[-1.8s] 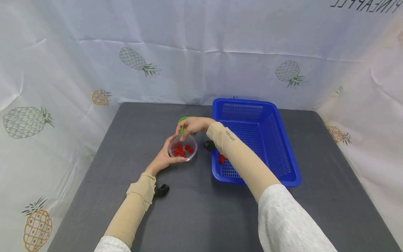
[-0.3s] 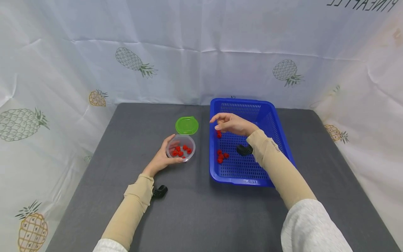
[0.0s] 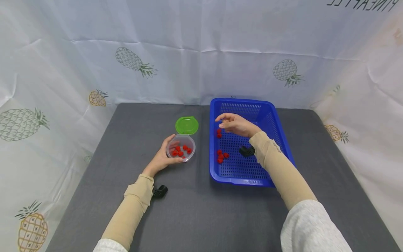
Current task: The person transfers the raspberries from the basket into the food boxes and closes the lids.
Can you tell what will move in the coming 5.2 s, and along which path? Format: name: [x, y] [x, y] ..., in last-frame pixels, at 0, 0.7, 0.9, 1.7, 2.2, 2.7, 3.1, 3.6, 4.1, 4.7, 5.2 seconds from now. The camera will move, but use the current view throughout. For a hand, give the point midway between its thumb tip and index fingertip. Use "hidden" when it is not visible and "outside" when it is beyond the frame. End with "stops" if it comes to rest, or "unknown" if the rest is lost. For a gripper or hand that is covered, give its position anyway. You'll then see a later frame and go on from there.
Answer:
red raspberry: [219, 135] [219, 135] [219, 135] [219, 135] [220, 135] [219, 134] [220, 131] [222, 125] [214, 117] [193, 117] [178, 123]
right hand: [218, 124] [221, 128] [222, 131] [220, 137] [221, 137] [219, 136] [221, 133] [223, 126] [216, 118] [193, 117] [178, 123]

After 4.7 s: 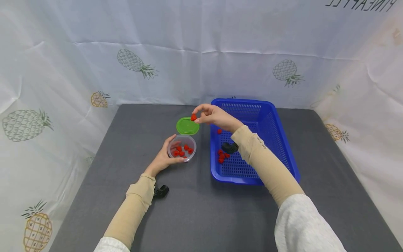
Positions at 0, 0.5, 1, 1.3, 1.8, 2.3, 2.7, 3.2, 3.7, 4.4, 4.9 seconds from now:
red raspberry: [194, 118] [179, 124] [178, 130] [182, 136] [184, 141] [185, 147] hidden hidden hidden hidden hidden
right hand: [194, 117] [179, 124] [177, 131] [181, 136] [182, 141] [183, 141] [183, 137] [189, 129] [212, 126] [225, 144] [227, 152]

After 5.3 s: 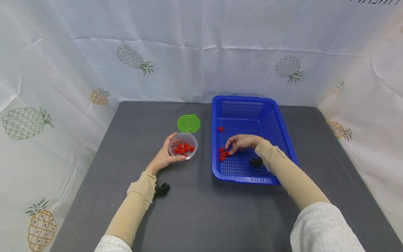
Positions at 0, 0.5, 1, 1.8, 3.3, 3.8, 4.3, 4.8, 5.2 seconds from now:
red raspberry: [228, 153] [228, 152] [228, 153] [228, 145] [196, 124] [184, 128] [178, 131] [181, 138] [181, 139]
right hand: [229, 153] [229, 154] [229, 154] [229, 146] [196, 124] [183, 129] [177, 133] [180, 139] [181, 140]

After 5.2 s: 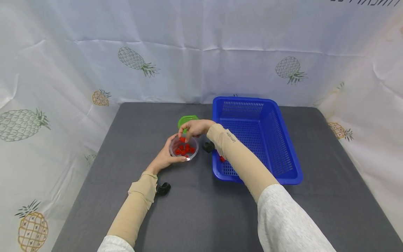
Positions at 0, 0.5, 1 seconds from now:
red raspberry: [182, 139] [182, 148] hidden

